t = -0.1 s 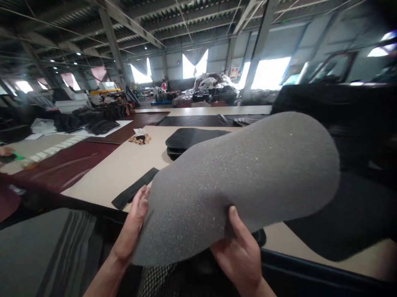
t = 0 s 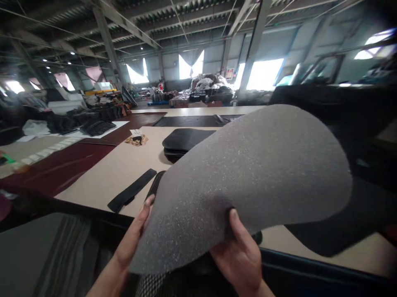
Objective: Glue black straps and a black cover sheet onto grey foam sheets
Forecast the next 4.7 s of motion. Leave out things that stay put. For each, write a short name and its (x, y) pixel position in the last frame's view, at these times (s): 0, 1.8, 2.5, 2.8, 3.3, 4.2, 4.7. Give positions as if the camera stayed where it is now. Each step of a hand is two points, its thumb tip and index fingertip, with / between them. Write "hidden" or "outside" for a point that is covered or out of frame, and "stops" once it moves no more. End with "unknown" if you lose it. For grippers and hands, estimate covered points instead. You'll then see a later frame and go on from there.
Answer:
grey foam sheet: (239, 183) (199, 195) (197, 195) (194, 197) (196, 192) (196, 193) (204, 201)
left hand: (148, 201)/(156, 195) (162, 195)/(159, 186) (161, 198)/(160, 188) (161, 199)/(162, 189) (163, 193)/(165, 184) (159, 191)/(162, 183) (192, 196)/(194, 181)
right hand: (230, 209)/(217, 200) (242, 205)/(245, 193) (239, 206)/(240, 194) (239, 212)/(227, 204) (240, 206)/(228, 199) (241, 208)/(229, 200) (244, 207)/(230, 198)

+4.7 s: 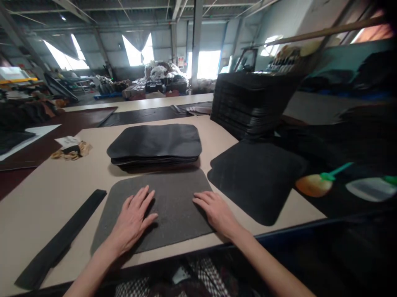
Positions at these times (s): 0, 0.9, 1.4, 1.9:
right hand: (207, 206)/(193, 200) (175, 200)/(175, 193) (284, 187)/(301, 182) unknown

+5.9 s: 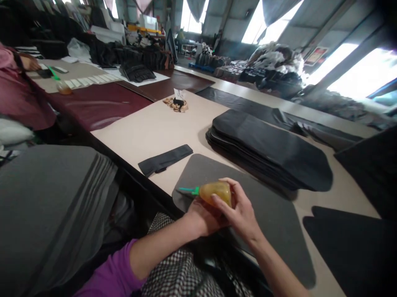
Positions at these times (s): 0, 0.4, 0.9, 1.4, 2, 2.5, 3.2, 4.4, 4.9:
amber glue bottle with green nozzle: (215, 194) (208, 197) (212, 177) (214, 167) (221, 156) (234, 159) (295, 188) outside outside
right hand: (214, 196)/(220, 182) (211, 206)/(208, 185) (214, 186)/(211, 167) (215, 174)/(215, 157) (219, 160)/(223, 147) (231, 165)/(233, 150) (292, 194)/(297, 177) outside outside

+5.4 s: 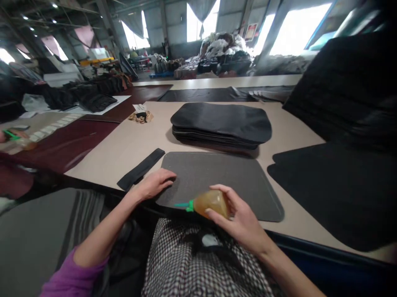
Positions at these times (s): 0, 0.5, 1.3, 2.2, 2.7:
amber glue bottle with green nozzle: (210, 204) (191, 198) (235, 206) (392, 247) (342, 255)
left hand: (173, 182)/(177, 177) (172, 185)/(176, 182) (175, 197)/(177, 182) stops
right hand: (210, 209)/(212, 190) (189, 205)/(186, 186) (233, 213)/(228, 191) (387, 251)/(392, 228) (356, 260)/(351, 244)

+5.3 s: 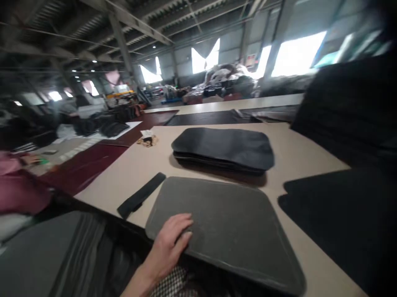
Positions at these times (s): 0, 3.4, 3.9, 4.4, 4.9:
black strap: (142, 194) (232, 248) (238, 235) (236, 231) (240, 230)
left hand: (188, 235)/(194, 224) (215, 196)/(212, 201) (232, 185)/(229, 186) (230, 184)/(230, 183) (234, 189)/(233, 189)

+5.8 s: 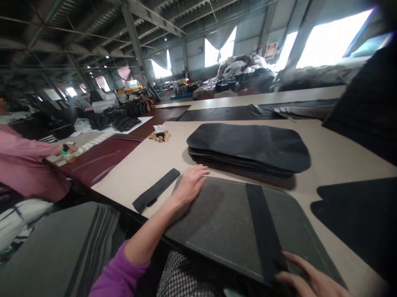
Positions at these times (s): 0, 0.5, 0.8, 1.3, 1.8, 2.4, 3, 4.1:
black strap: (157, 189) (160, 186) (132, 172) (224, 256) (205, 254) (200, 214) (199, 210) (196, 210)
left hand: (205, 178)/(210, 173) (156, 188)/(158, 187) (125, 170)/(127, 168) (209, 296)/(223, 284) (201, 232)/(198, 232) (201, 176)/(202, 177) (203, 176)/(203, 175) (205, 184)/(204, 181)

